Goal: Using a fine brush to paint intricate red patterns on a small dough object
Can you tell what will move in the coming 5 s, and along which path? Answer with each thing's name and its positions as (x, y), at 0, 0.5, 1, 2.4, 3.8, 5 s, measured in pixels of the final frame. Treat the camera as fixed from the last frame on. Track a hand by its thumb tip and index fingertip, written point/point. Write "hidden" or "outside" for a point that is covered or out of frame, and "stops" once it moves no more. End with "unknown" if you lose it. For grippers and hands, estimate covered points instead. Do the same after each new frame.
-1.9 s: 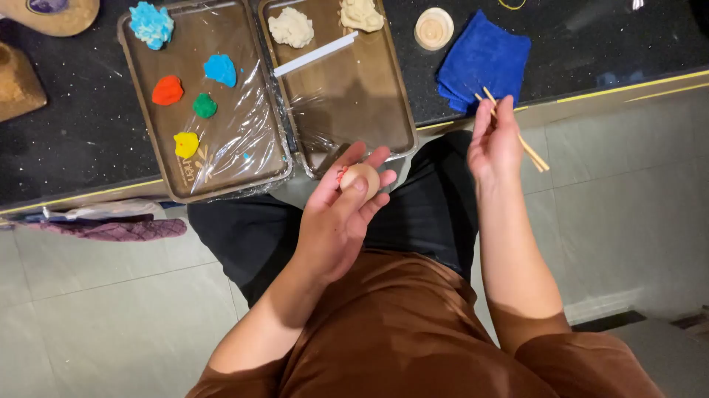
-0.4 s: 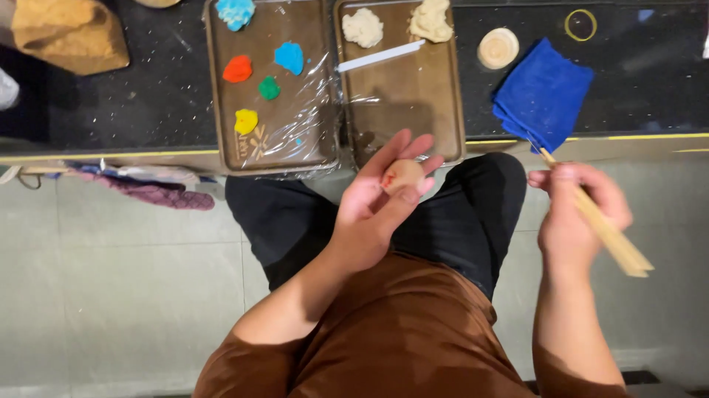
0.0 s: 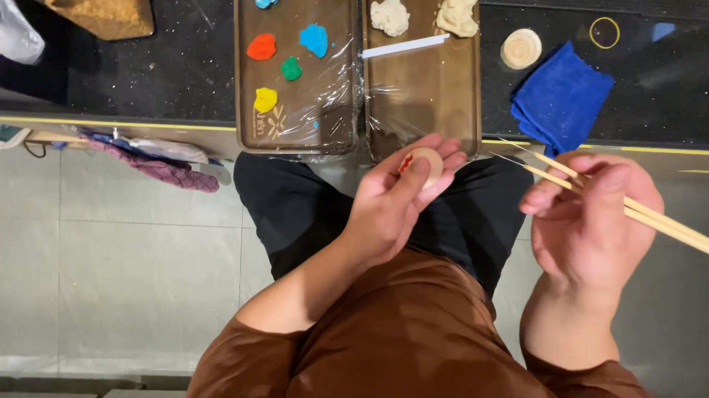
beige dough ball with red markings: (421, 167) (430, 162) (466, 187) (477, 192) (477, 195) (479, 198)
pair of fine wooden-handled brushes: (615, 202) (610, 238) (628, 293) (622, 301) stops
left hand: (422, 162)/(438, 140) (459, 180)/(441, 115) (495, 207)/(492, 121) (498, 209)/(500, 131) (495, 209)/(496, 133) (500, 211)/(497, 136)
right hand: (616, 172)/(577, 166) (616, 210)/(572, 197) (660, 283)/(609, 245) (616, 279)/(585, 254) (616, 282)/(588, 260) (611, 282)/(589, 259)

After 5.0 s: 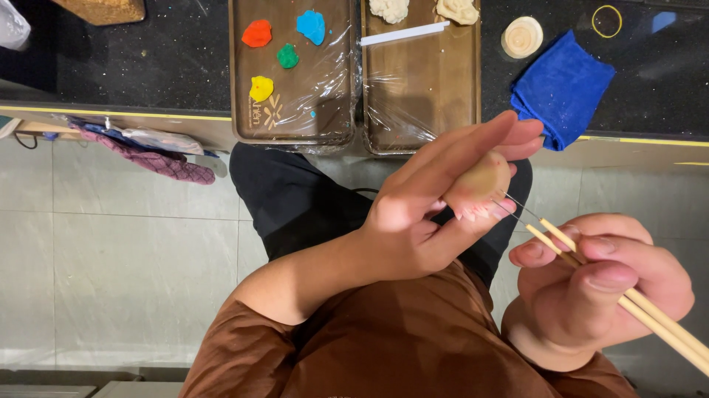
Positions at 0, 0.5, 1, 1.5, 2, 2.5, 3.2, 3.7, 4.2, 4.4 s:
beige dough ball with red markings: (480, 186) (445, 172) (466, 183) (441, 156) (453, 166) (456, 175) (457, 179) (457, 182) stops
pair of fine wooden-handled brushes: (620, 293) (644, 260) (613, 238) (629, 219) (613, 229) (605, 234) (599, 242) (598, 249) (600, 243) (600, 241)
left hand: (502, 199)/(500, 121) (477, 189)/(466, 105) (495, 205)/(490, 121) (468, 164)/(447, 98) (477, 168)/(461, 110) (481, 175)/(463, 120) (482, 180)/(462, 126) (485, 183)/(464, 126) (489, 188)/(471, 131) (489, 188)/(470, 132)
right hand: (613, 270)/(590, 248) (636, 221)/(617, 230) (540, 195)/(536, 196) (640, 200)/(607, 183) (615, 211)/(594, 192) (604, 212)/(574, 203) (594, 218)/(565, 212) (585, 223)/(562, 216) (591, 218)/(567, 217) (590, 210)/(538, 232)

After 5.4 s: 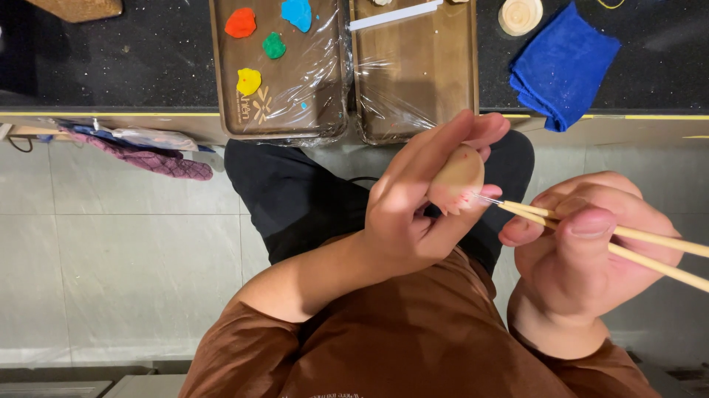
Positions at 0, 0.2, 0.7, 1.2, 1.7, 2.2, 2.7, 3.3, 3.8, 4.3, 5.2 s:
beige dough ball with red markings: (458, 180) (460, 180) (458, 179) (457, 178) (455, 177) (452, 175) (441, 149) (417, 112) (415, 101) (410, 99) (426, 113)
pair of fine wooden-handled brushes: (602, 234) (601, 235) (599, 239) (600, 235) (600, 235) (611, 240) (624, 226) (619, 130) (635, 148) (607, 198) (537, 197)
left hand: (490, 187)/(463, 117) (495, 191)/(467, 116) (492, 186)/(462, 116) (495, 189)/(462, 112) (492, 189)/(458, 111) (489, 189)/(457, 109) (474, 168)/(459, 92) (437, 122)/(428, 89) (428, 114)/(420, 80) (428, 116)/(415, 73) (447, 128)/(427, 77)
right hand: (588, 207)/(537, 234) (594, 214)/(555, 251) (581, 201)/(549, 238) (591, 206)/(542, 224) (589, 204)/(533, 225) (603, 203)/(562, 222) (619, 193)/(594, 196) (615, 97)/(599, 110) (627, 110)/(610, 113) (586, 153)/(578, 157) (519, 167)/(512, 159)

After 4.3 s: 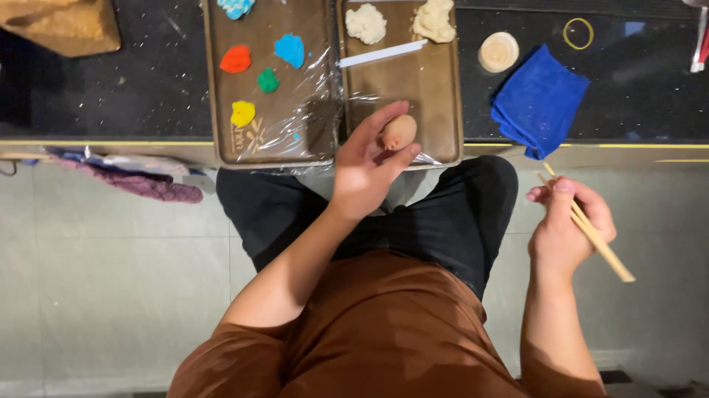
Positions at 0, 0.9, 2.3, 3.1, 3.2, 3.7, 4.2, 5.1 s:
beige dough ball with red markings: (399, 133) (415, 150) (418, 153) (419, 153) (420, 154) (422, 155) (421, 155) (426, 160)
pair of fine wooden-handled brushes: (586, 224) (520, 230) (508, 227) (516, 232) (516, 232) (516, 230) (514, 229) (527, 240)
left hand: (416, 149)/(403, 109) (434, 163)/(414, 118) (435, 168)/(417, 121) (438, 168)/(420, 122) (438, 168)/(421, 123) (438, 170)/(423, 122) (441, 170)/(423, 125) (444, 174)/(429, 129)
right hand: (564, 182)/(557, 185) (501, 202)/(496, 193) (487, 201)/(488, 196) (496, 203)/(495, 198) (497, 203)/(494, 196) (495, 200)/(493, 197) (494, 199)/(493, 197) (507, 206)/(502, 203)

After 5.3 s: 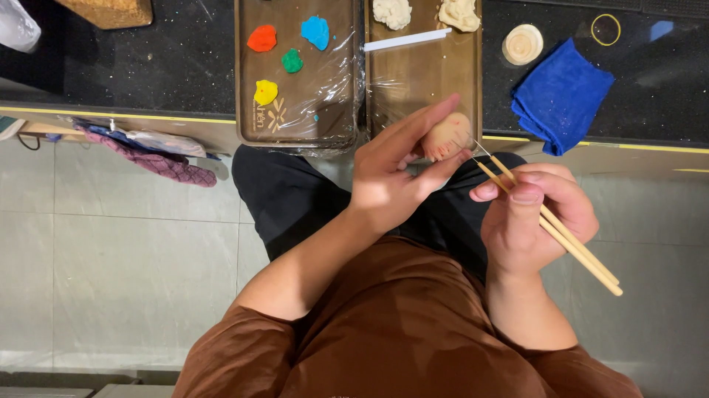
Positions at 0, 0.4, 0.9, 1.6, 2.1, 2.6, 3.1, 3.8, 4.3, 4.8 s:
beige dough ball with red markings: (448, 137) (447, 135) (446, 135) (430, 127) (424, 126) (413, 122) (412, 128) (416, 132) stops
pair of fine wooden-handled brushes: (544, 217) (543, 214) (539, 213) (584, 201) (574, 163) (565, 170) (543, 181) stops
left hand: (464, 152)/(452, 103) (464, 151)/(452, 103) (464, 151)/(451, 103) (450, 143)/(432, 95) (442, 142)/(425, 100) (434, 133)/(412, 97) (438, 131)/(408, 107) (443, 136)/(413, 109) (444, 140)/(413, 113) (445, 140)/(413, 117)
right hand: (524, 183)/(521, 182) (524, 181)/(520, 180) (519, 181)/(517, 181) (508, 160)/(508, 168) (500, 135)/(498, 149) (516, 133)/(504, 143) (497, 140)/(478, 160) stops

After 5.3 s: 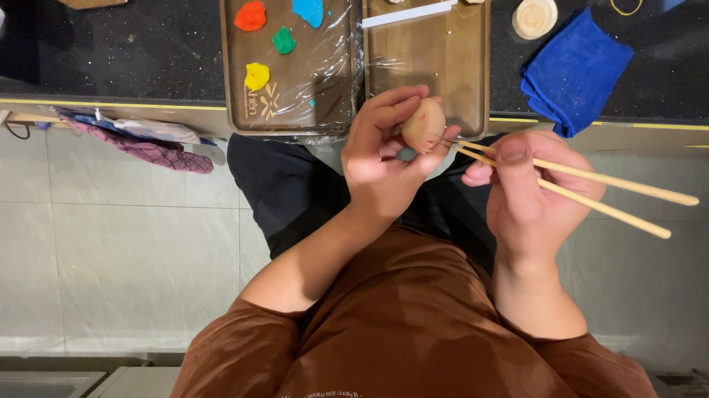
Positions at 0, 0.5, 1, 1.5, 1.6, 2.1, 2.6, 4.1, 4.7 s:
beige dough ball with red markings: (424, 125) (425, 127) (428, 130) (430, 132) (430, 132) (432, 134) (434, 135) (454, 159) (452, 167)
pair of fine wooden-handled brushes: (565, 180) (567, 178) (562, 172) (569, 175) (570, 176) (572, 182) (573, 178) (603, 194) (603, 198)
left hand: (456, 132)/(420, 107) (456, 136)/(422, 107) (454, 142)/(425, 109) (457, 144)/(426, 108) (455, 146)/(424, 109) (463, 148)/(426, 112) (462, 151)/(427, 113) (468, 189)/(470, 145) (467, 198)/(472, 151)
right hand: (510, 133)/(482, 160) (513, 132)/(473, 162) (519, 132)/(490, 157) (523, 134)/(494, 163) (521, 135)/(490, 167) (520, 137)/(489, 170) (536, 140)/(499, 156) (575, 164)/(556, 165) (567, 163)/(551, 181)

